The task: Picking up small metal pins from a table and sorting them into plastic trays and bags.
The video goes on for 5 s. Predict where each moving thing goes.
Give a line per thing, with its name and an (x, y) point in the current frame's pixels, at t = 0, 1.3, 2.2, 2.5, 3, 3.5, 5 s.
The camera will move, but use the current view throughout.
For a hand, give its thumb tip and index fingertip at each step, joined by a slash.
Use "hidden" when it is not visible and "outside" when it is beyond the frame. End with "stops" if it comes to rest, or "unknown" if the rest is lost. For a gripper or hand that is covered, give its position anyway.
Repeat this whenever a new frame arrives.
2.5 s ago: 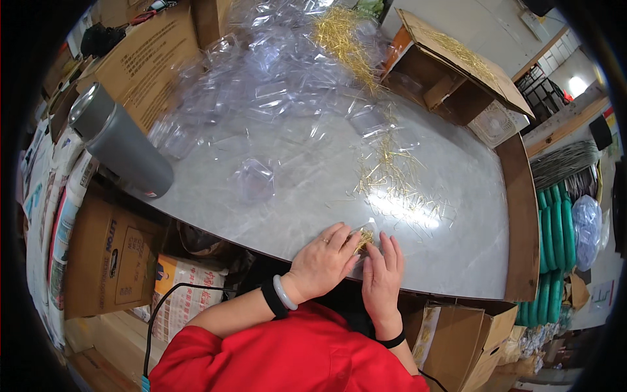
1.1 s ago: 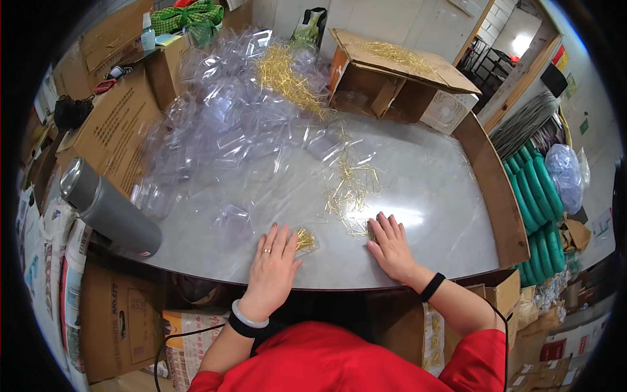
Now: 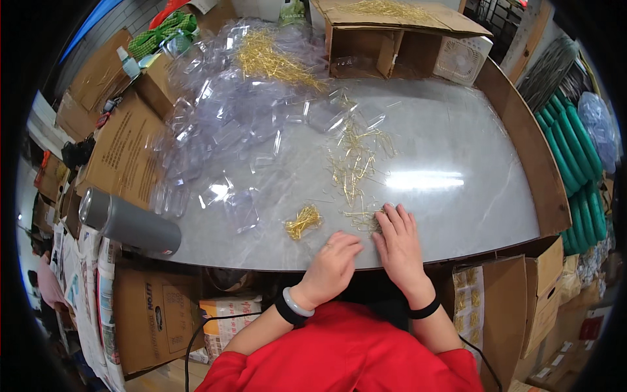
small bunch of gold pins: (370, 222) (377, 226) (379, 243) (376, 246) (373, 246) (365, 246) (367, 242)
left hand: (353, 262)/(361, 244) (367, 252)/(375, 224) (378, 257)/(375, 228) (377, 255)/(371, 222) (374, 256)/(370, 225) (367, 265)/(360, 223) (360, 252)/(366, 218)
right hand: (377, 235)/(383, 213) (400, 239)/(397, 222) (390, 210)/(388, 205) (395, 223)/(389, 218) (395, 253)/(387, 242) (373, 259)/(381, 223) (367, 258)/(366, 227)

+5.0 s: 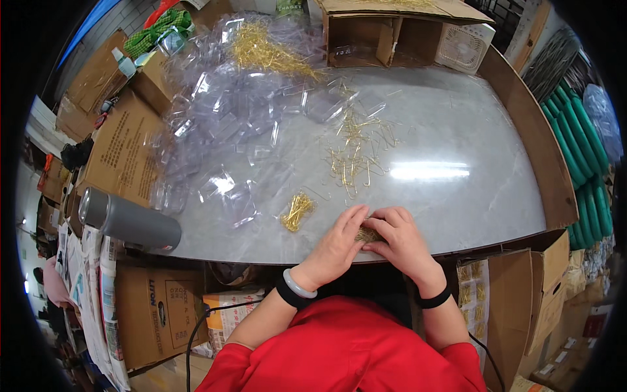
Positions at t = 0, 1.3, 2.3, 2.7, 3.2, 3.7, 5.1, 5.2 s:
small bunch of gold pins: (367, 234) (367, 230) (378, 231) (371, 231) (373, 231) (360, 236) (352, 233) (352, 233)
left hand: (361, 245)/(366, 209) (357, 243)/(363, 211) (365, 246)/(369, 218) (362, 247)/(365, 222) (358, 248)/(363, 222) (352, 245)/(357, 217) (283, 227)/(286, 232) (282, 232)/(287, 236)
right hand: (368, 251)/(367, 219) (369, 245)/(368, 211) (387, 244)/(391, 214) (385, 229)/(373, 203) (383, 240)/(388, 210) (366, 242)/(362, 217) (370, 239)/(363, 224) (370, 239)/(363, 224)

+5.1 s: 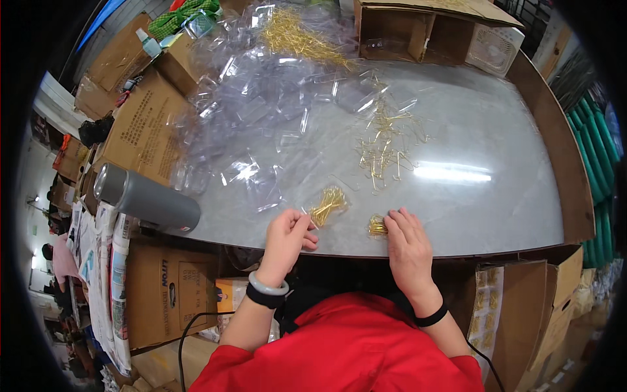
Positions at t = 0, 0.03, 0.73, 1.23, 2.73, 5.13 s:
clear plastic tray of gold pins: (327, 206) (327, 208) (359, 280) (359, 274) (382, 228) (378, 230)
small bunch of gold pins: (377, 226) (378, 226) (360, 253) hidden hidden hidden
left hand: (307, 215)/(310, 221) (307, 220)/(310, 225) (348, 276)/(351, 280) (348, 271)/(349, 273) (365, 241)/(373, 216) (367, 242)/(368, 217)
right hand: (395, 235)/(390, 219) (395, 235)/(390, 218) (379, 263)/(373, 245) (377, 273)/(370, 260) (401, 229)/(403, 213) (390, 237)/(399, 220)

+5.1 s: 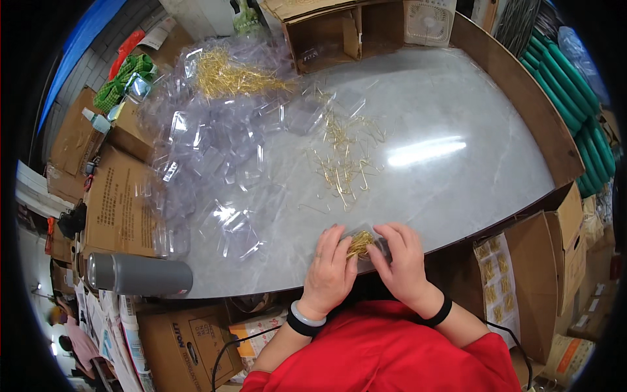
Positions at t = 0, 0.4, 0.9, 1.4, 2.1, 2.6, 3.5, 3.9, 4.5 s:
clear plastic tray of gold pins: (361, 245) (356, 251) (355, 254) (352, 253) (364, 245) (374, 246) (383, 243) (381, 242) (382, 232)
left hand: (355, 258)/(348, 235) (360, 261)/(346, 232) (359, 267)/(350, 236) (354, 268)/(342, 226) (327, 259)/(326, 226) (377, 262)/(368, 234) (383, 261)/(376, 230) (382, 261)/(375, 227) (368, 265)/(336, 217)
right hand: (374, 248)/(378, 229) (367, 245)/(366, 230) (354, 268)/(361, 223) (353, 280)/(363, 231) (365, 253)/(370, 223) (371, 251)/(379, 213) (398, 238)/(400, 220) (385, 256)/(390, 219) (390, 251)/(391, 218)

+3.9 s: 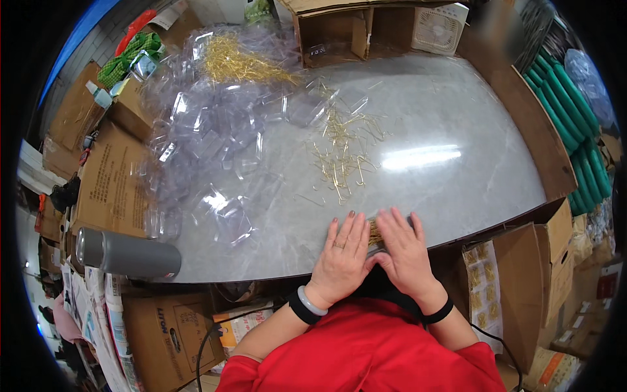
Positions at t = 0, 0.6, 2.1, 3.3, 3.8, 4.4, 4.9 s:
clear plastic tray of gold pins: (374, 235) (376, 225) (529, 179) stops
bunch of loose gold pins: (339, 157) (339, 157) (334, 143) (351, 196) (363, 204) (354, 230) (344, 235)
left hand: (372, 257)/(368, 223) (359, 260)/(331, 209) (363, 249)/(358, 223) (337, 232)/(312, 202) (345, 253)/(343, 222) (345, 249)/(338, 219) (342, 250)/(333, 220)
right hand: (376, 252)/(384, 216) (380, 248)/(384, 216) (346, 176)/(339, 140) (369, 234)/(356, 220) (371, 227)/(369, 213) (382, 240)/(380, 221) (365, 240)/(363, 218)

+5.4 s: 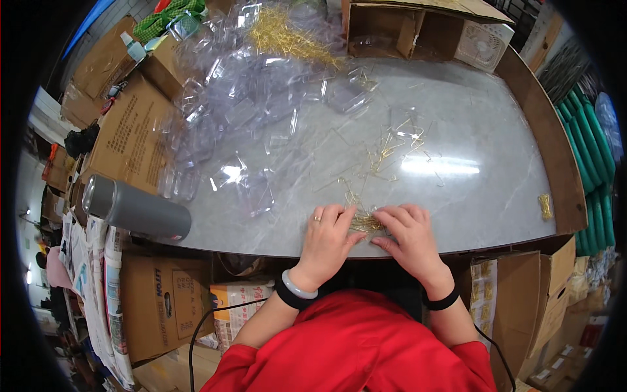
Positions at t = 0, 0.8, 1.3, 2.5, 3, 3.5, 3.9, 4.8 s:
bunch of loose gold pins: (366, 222) (374, 228) (377, 229) (383, 232) (380, 230) (380, 231) (376, 227) (381, 226)
left hand: (360, 238)/(354, 207) (369, 241)/(369, 219) (370, 238)/(371, 212) (368, 238)/(378, 220) (368, 235)/(364, 204) (369, 238)/(370, 209) (369, 238)/(362, 201) (370, 241)/(374, 211)
right hand: (382, 234)/(380, 215) (375, 204)/(355, 193) (397, 205)/(391, 193) (385, 190)/(391, 190) (390, 203)/(385, 199) (400, 207)/(398, 195) (394, 233)/(393, 214) (386, 233)/(384, 196)

